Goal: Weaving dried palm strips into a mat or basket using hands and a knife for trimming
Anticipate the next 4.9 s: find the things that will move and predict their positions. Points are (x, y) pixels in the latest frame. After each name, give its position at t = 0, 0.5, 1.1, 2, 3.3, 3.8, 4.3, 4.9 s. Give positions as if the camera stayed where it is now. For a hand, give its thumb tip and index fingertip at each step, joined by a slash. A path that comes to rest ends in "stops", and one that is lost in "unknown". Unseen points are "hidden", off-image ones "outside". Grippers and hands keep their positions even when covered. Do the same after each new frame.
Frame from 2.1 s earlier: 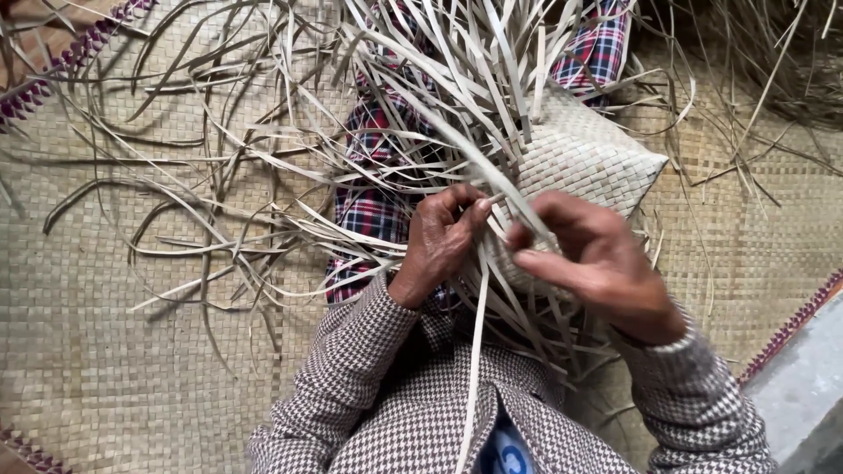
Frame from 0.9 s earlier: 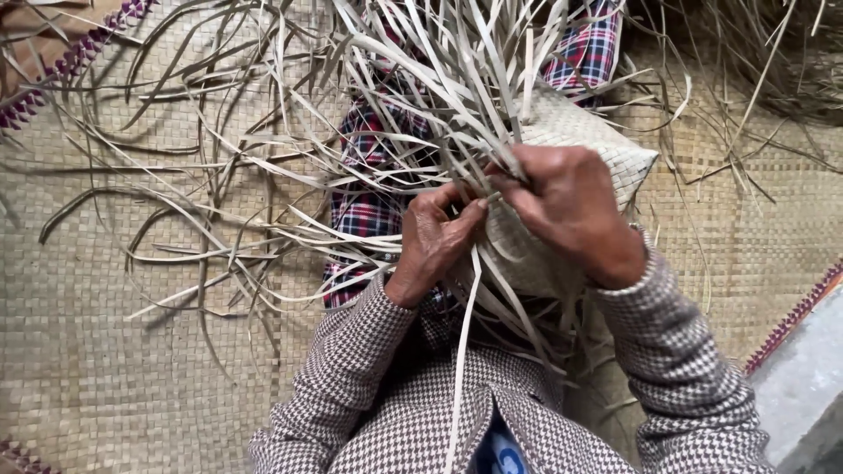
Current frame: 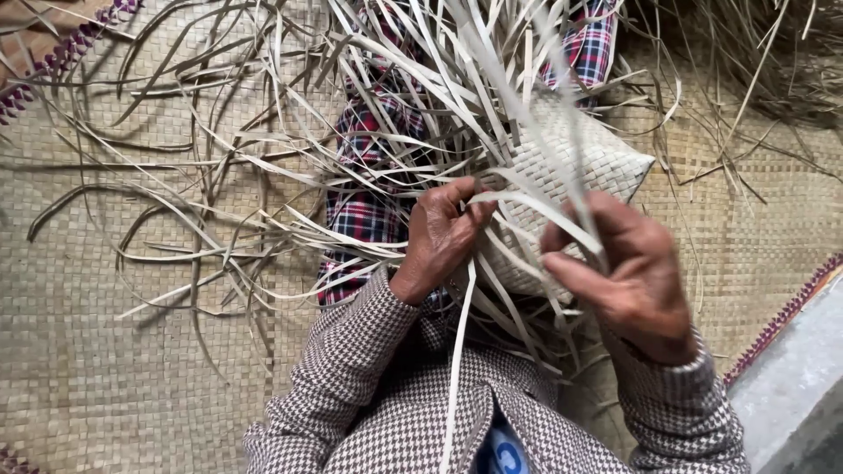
partly woven palm basket: (551, 188) (551, 189) (543, 196) (542, 191) (554, 199) (552, 195) (575, 205) (557, 213)
left hand: (498, 198)/(496, 207) (498, 198)/(500, 207) (496, 198)/(493, 195) (499, 192)/(490, 192) outside/(311, 2) (300, 13)/(318, 40) (461, 154)/(458, 168) (521, 184)/(505, 186)
right hand: (538, 256)/(538, 236) (504, 231)/(516, 238) (516, 219)/(516, 191) (521, 234)/(523, 228) (524, 385)/(496, 374) (626, 378)/(618, 385) unknown

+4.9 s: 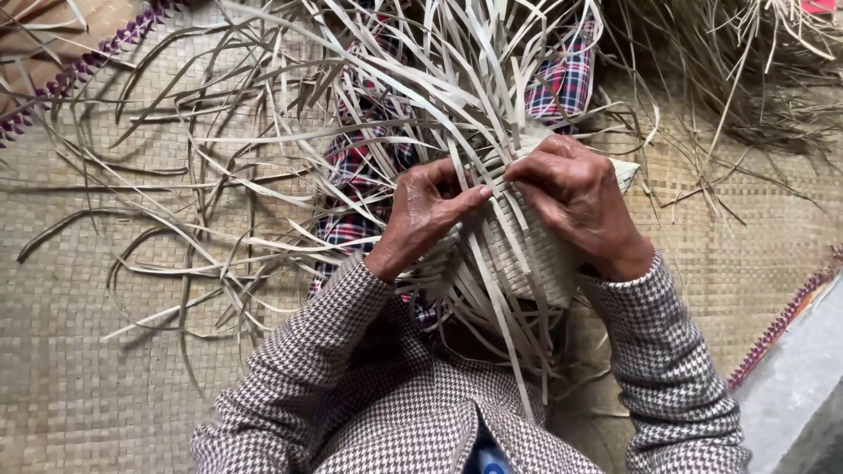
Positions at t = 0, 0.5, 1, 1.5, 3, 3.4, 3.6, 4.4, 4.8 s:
partly woven palm basket: (533, 217) (532, 218) (536, 214) (545, 216) (515, 218) stops
left hand: (499, 191)/(486, 194) (500, 198)/(487, 192) (499, 183)/(418, 124) (527, 201)/(524, 172) (313, 212)/(313, 202) (465, 207)/(459, 216) (467, 204)/(467, 211) (480, 200)/(477, 208) (472, 202)/(473, 206)
right hand: (511, 182)/(507, 181) (500, 189)/(493, 182) (546, 132)/(542, 144) (589, 162)/(579, 160) (511, 171)/(528, 146) (510, 174)/(528, 147) (507, 175)/(526, 148) (508, 176)/(519, 152) (471, 185)/(467, 178)

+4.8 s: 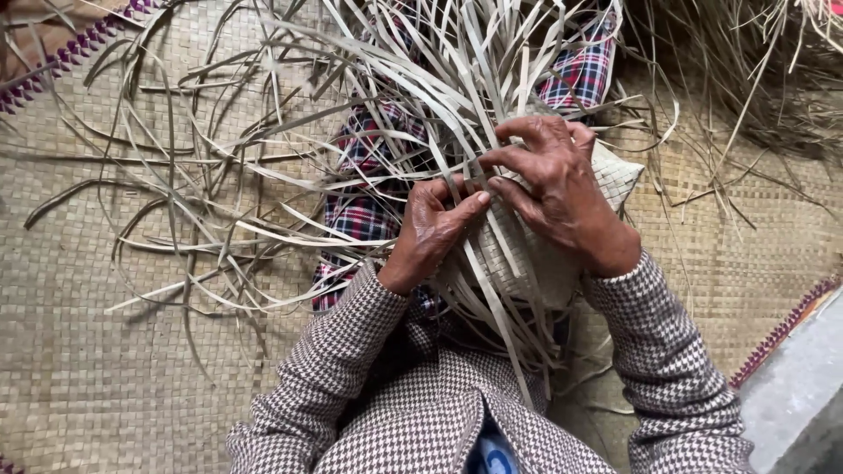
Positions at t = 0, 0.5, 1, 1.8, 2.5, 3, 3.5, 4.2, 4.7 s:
partly woven palm basket: (535, 213) (528, 217) (519, 217) (521, 211) (527, 197) (523, 199) (530, 194) stops
left hand: (491, 196)/(491, 199) (495, 200)/(493, 210) (457, 201)/(460, 210) (459, 214)/(458, 225) (455, 212)/(460, 216) (458, 203)/(461, 213) (464, 201)/(467, 214) (464, 201)/(462, 214) (467, 203)/(470, 207)
right hand: (489, 177)/(485, 169) (476, 176)/(480, 171) (518, 172)/(517, 170) (501, 182)/(501, 184) (477, 239)/(473, 247) (533, 264)/(538, 248) (474, 229)/(493, 231) (462, 198)/(452, 188) (470, 186)/(472, 184)

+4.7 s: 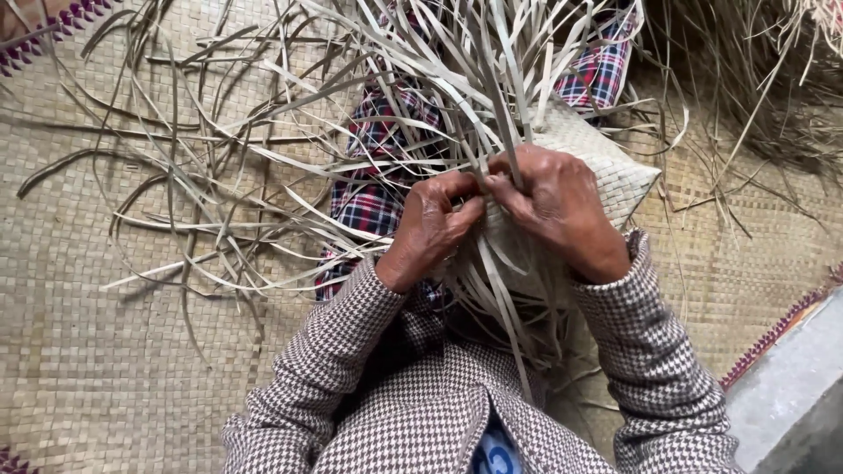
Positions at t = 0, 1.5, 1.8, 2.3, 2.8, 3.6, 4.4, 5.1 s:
left hand: (487, 199)/(489, 204) (490, 193)/(492, 204) (494, 191)/(495, 199) (494, 191)/(497, 196) (498, 195)/(495, 196) (500, 189)/(499, 201) (504, 190)/(500, 198) (511, 187)/(499, 200)
right hand: (490, 182)/(490, 180) (522, 232)/(519, 216) (506, 232)/(517, 232) (501, 184)/(491, 180) (498, 172)/(508, 175) (517, 233)/(514, 222) (515, 224)/(525, 234) (523, 202)/(509, 149)

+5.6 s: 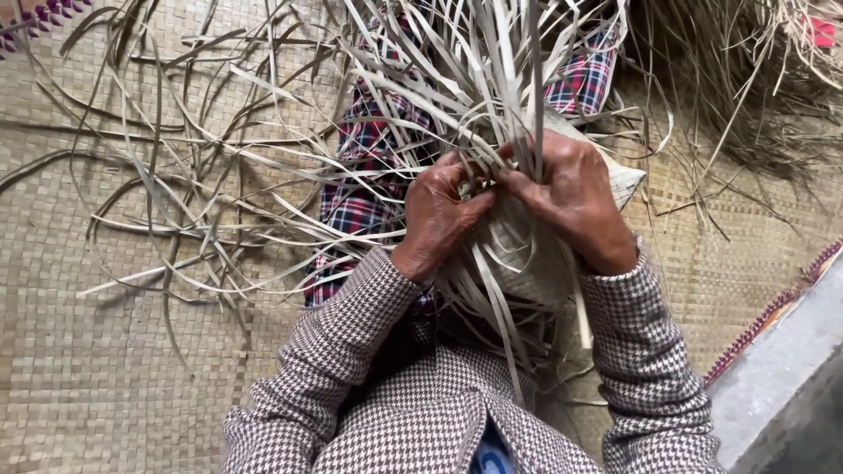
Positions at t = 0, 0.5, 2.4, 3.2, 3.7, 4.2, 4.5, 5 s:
partly woven palm basket: (543, 204) (547, 198) (564, 216) (554, 222) (553, 221) (556, 220) (557, 217) (565, 218)
left hand: (501, 189)/(498, 182) (507, 182)/(501, 194) (474, 160)/(465, 180) (546, 187)/(523, 188) (516, 183)/(485, 156) (554, 207)/(555, 181) (555, 206)/(541, 193) (412, 166)/(435, 176)
right hand: (500, 183)/(497, 172) (538, 247)/(536, 246) unknown

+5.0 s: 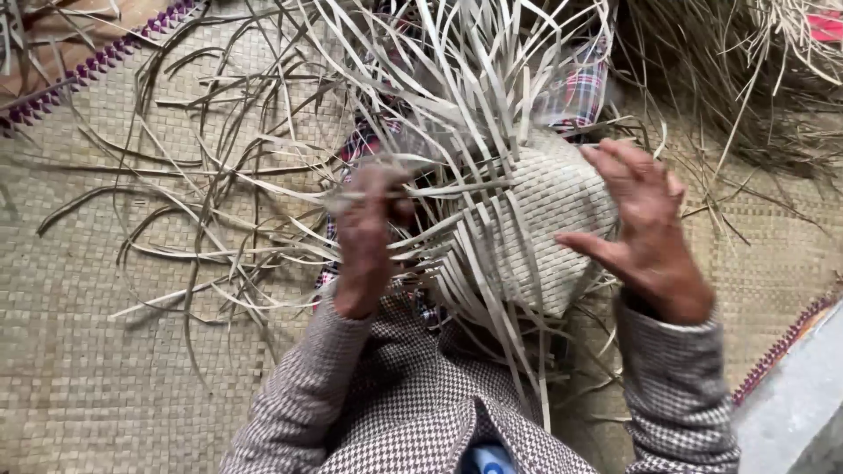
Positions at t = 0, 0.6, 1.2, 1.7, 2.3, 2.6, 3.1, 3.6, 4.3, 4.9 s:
partly woven palm basket: (543, 221) (550, 219) (550, 219) (554, 212) (562, 226) stops
knife with yellow-green handle: hidden hidden hidden hidden (734, 372) (707, 332) (630, 220) (591, 220) (641, 194) (672, 228)
single dried palm strip: hidden hidden hidden hidden hidden hidden (614, 183) (606, 182) (699, 130) (608, 209)
left hand: (385, 179)/(408, 187) (4, 321)/(82, 302) (346, 247)/(358, 250) (444, 218)/(443, 211) (462, 169)/(467, 167) (545, 152)/(563, 159) (577, 208)/(570, 223) (563, 220)/(557, 234) (507, 218)/(510, 175) (504, 224)/(477, 240)
right hand: (568, 249)/(603, 142) (596, 226)/(638, 154) (586, 346)/(603, 330) (566, 342)/(577, 336) (736, 375)/(754, 379) unknown

